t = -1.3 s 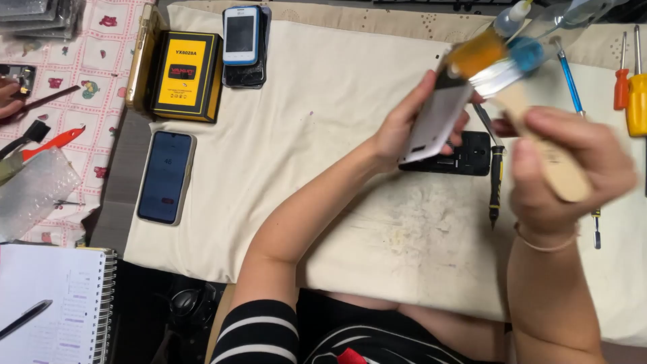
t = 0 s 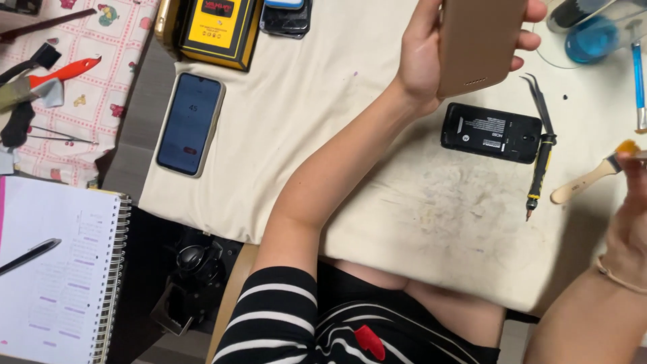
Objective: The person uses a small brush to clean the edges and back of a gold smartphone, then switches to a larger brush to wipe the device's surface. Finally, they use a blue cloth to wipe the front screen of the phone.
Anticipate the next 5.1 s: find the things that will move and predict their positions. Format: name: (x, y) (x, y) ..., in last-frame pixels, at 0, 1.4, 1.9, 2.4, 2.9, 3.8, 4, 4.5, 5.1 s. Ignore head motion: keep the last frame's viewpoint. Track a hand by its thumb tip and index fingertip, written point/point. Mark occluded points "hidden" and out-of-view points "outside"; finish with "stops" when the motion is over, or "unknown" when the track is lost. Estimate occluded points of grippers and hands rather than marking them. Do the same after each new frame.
gold phone back cover: (481, 35) (486, 13) (483, 13) (488, 4) (479, 5) (488, 14) (488, 15) (491, 13) (497, 11)
thin brush with clear pink handle: (635, 155) (558, 125) (549, 130) (538, 133) (530, 134) (552, 128) (561, 121) (581, 117) (583, 117)
left hand: outside/(531, 2) outside outside outside outside outside outside outside outside/(555, 2)
right hand: (635, 163)/(642, 152) (550, 116)/(539, 109) (541, 123)/(529, 114) (531, 126)/(520, 118) (524, 128)/(508, 119) (542, 119)/(531, 111) (552, 113)/(541, 104) (571, 102)/(560, 98) (574, 105)/(563, 99)

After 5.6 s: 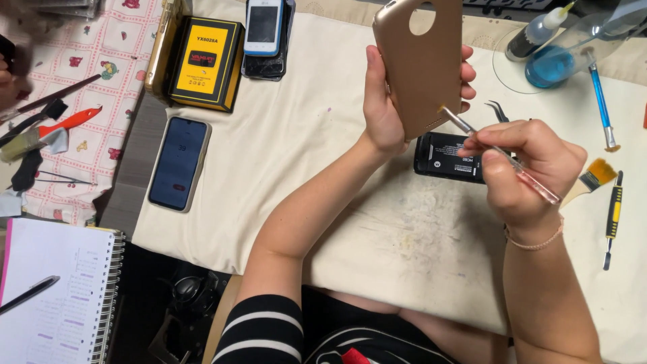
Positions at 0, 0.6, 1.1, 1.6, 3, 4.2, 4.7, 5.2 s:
gold phone back cover: (422, 64) (425, 65) (428, 65) (431, 68) (440, 69) (447, 73) stops
thin brush with clear pink handle: (499, 156) (477, 168) (472, 172) (488, 161) (520, 150) (487, 172) (501, 160) (537, 141)
left hand: (368, 48)/(466, 53) (375, 55)/(464, 53) (378, 58)/(467, 53) (382, 56)/(471, 58) (388, 61)/(469, 58) (396, 63)/(475, 63) stops
right hand: (490, 144)/(483, 138) (466, 161)/(459, 155) (464, 165)/(456, 158) (480, 153)/(477, 143) (514, 140)/(509, 134) (475, 162)/(466, 157) (490, 154)/(488, 145) (531, 130)/(528, 125)

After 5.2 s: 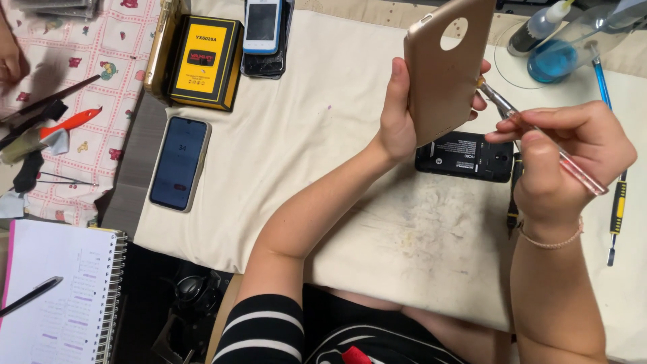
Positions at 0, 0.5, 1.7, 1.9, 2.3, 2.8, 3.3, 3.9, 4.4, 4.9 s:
gold phone back cover: (447, 69) (451, 70) (453, 73) (455, 71) (457, 75) (457, 77) (460, 76) (467, 79) (463, 78) (462, 79)
thin brush with clear pink handle: (541, 136) (520, 154) (499, 157) (525, 150) (545, 142) (538, 151) (516, 156) (494, 164) (521, 155) (557, 141)
left hand: (396, 58)/(477, 57) (399, 60)/(477, 57) (403, 59)/(483, 64) (403, 60)/(479, 58) (407, 63)/(483, 65) (405, 68)/(482, 66) (408, 67)/(486, 69) (416, 67)/(492, 75) (413, 66)/(490, 70) (412, 69)/(490, 80)
right hand: (535, 125)/(532, 120) (509, 143)/(506, 137) (491, 148)/(490, 137) (516, 139)/(514, 131) (538, 132)/(536, 123) (530, 138)/(525, 132) (506, 149)/(505, 140) (486, 157)/(482, 142) (511, 146)/(510, 138) (550, 130)/(545, 121)

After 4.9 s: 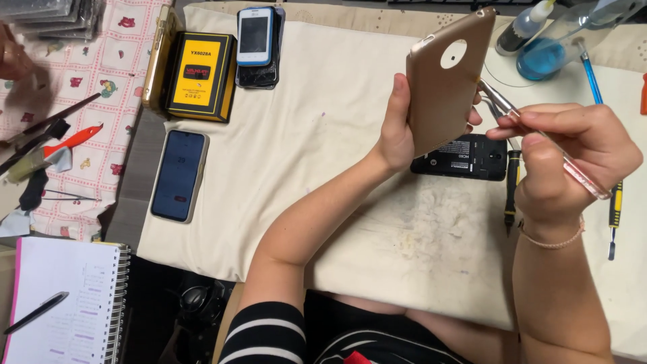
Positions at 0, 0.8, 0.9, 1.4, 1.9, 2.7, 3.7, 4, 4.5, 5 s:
gold phone back cover: (447, 83) (455, 89) (455, 89) (466, 94) (463, 90) (462, 96) (476, 111) (477, 109) (475, 107) (453, 87)
thin brush with clear pink handle: (542, 139) (528, 149) (524, 154) (497, 167) (519, 153) (567, 139) (583, 132) (540, 155) (520, 160) (523, 152)
left hand: (398, 75)/(474, 82) (408, 79)/(485, 100) (408, 78)/(479, 79) (421, 88)/(495, 101) (417, 80)/(483, 81) (418, 88)/(482, 81) (445, 103)/(493, 109) (445, 101)/(491, 122) (441, 90)/(498, 119) (409, 65)/(490, 92)
right hand: (535, 129)/(530, 120) (519, 141)/(515, 127) (513, 147)/(510, 131) (483, 160)/(482, 145) (510, 146)/(512, 134) (563, 139)/(558, 123) (575, 141)/(579, 112) (527, 160)/(532, 143) (506, 158)/(505, 146) (511, 148)/(511, 129)

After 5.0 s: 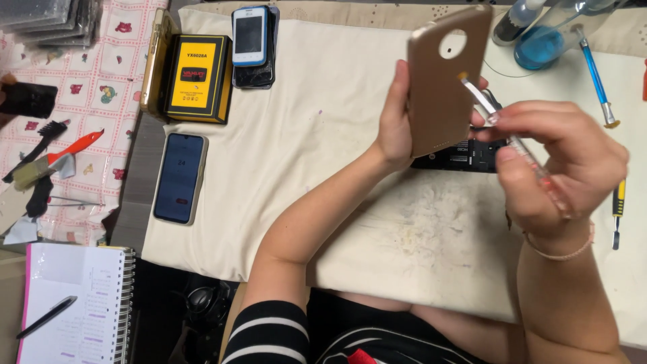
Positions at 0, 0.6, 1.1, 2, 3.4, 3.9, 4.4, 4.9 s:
gold phone back cover: (446, 81) (417, 72) (393, 63) (377, 54) (385, 67) (386, 64) (387, 64) (392, 62)
wide brush with wooden handle: (595, 168) (595, 168) (543, 148) (459, 129) (462, 172) (460, 161) (468, 144) (468, 131)
thin brush with clear pink handle: (516, 144) (550, 142) stops
left hand: (401, 60)/(483, 85) (359, 51)/(464, 58) (337, 46)/(440, 42) (319, 41)/(414, 23) (323, 51)/(424, 37) (326, 51)/(428, 33) (331, 54)/(428, 38) (339, 52)/(433, 38)
right hand: (504, 140)/(504, 121) (569, 193)/(603, 188) (538, 182)/(553, 151) (468, 142)/(456, 117) (448, 159)/(445, 156) (452, 149)/(451, 144) (464, 135)/(466, 131) (465, 145)/(469, 114)

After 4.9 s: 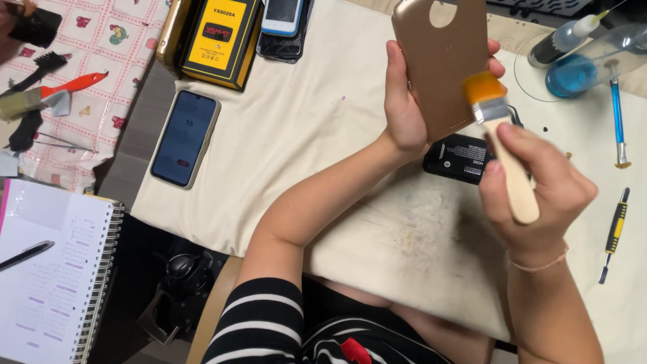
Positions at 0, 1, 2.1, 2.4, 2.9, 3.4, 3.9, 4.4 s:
gold phone back cover: (443, 63) (481, 77) (486, 91) (491, 98) (490, 112) (473, 106) (490, 162) (476, 161)
wide brush with wooden handle: (502, 147) (510, 144) (537, 135) (524, 142) (570, 129) (601, 197) (592, 209) (592, 209)
black and yellow precision screwdriver: (524, 205) (524, 205) (524, 205) (524, 205) (524, 205) (524, 205) (559, 212) (581, 196)
left hand: (388, 41)/(492, 46) (434, 56)/(514, 68) (439, 70)/(516, 97) (452, 78)/(520, 98) (463, 97)/(536, 58) (476, 113)/(474, 112) (484, 171)/(482, 141) (441, 180)/(455, 144)
right hand: (497, 160)/(507, 131) (505, 167)/(518, 129) (528, 156)/(547, 119) (513, 167)/(534, 128) (558, 157)/(585, 120) (554, 209)/(591, 201) (550, 226)/(560, 208) (501, 191)/(507, 178)

